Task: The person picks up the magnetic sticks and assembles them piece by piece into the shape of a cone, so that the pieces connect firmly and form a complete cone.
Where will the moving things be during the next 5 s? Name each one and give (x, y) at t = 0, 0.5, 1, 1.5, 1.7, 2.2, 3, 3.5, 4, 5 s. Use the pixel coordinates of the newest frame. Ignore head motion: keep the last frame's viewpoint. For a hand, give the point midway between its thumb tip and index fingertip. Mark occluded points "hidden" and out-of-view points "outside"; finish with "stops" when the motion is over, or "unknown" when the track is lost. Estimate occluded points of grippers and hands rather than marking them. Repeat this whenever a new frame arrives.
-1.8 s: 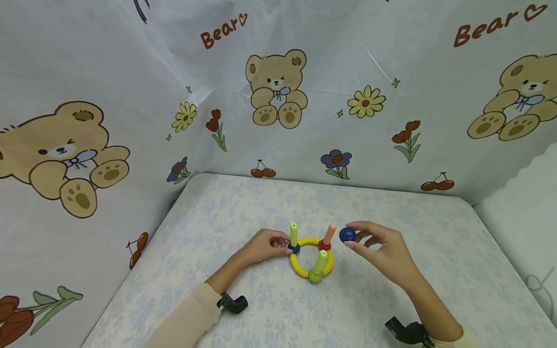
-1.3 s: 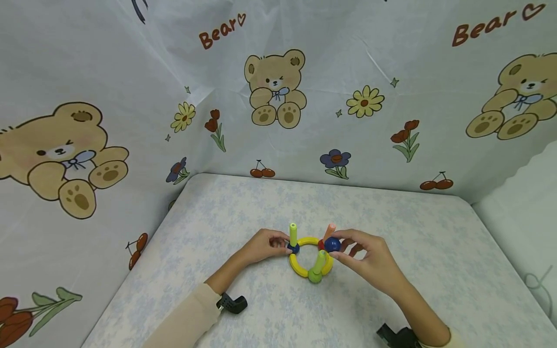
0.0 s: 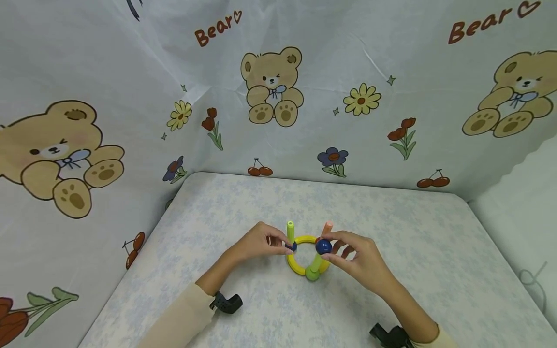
left hand: (295, 251) (321, 259) (326, 260) (326, 261) (326, 260) (325, 257) (326, 254) (326, 253) (326, 254) (316, 251)
right hand: (327, 249) (326, 251) (326, 251) (340, 226) (332, 230) (329, 235) stops

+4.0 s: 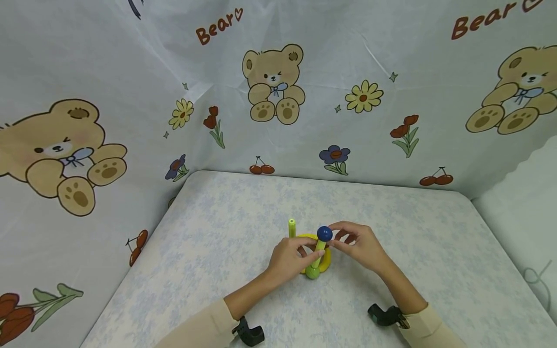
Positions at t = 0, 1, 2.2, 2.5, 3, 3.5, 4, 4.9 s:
blue magnetic ball: (325, 234) (325, 233) (323, 233) (322, 233) (319, 231) (316, 230) stops
light green magnetic stick: (292, 229) (292, 229) (294, 231) (297, 232) (298, 233) (300, 232) stops
left hand: (327, 251) (317, 249) (301, 231) (303, 232) (305, 234) (307, 235) (307, 235) (310, 239)
right hand: (332, 237) (330, 236) (328, 236) (327, 235) (325, 234) (322, 232) stops

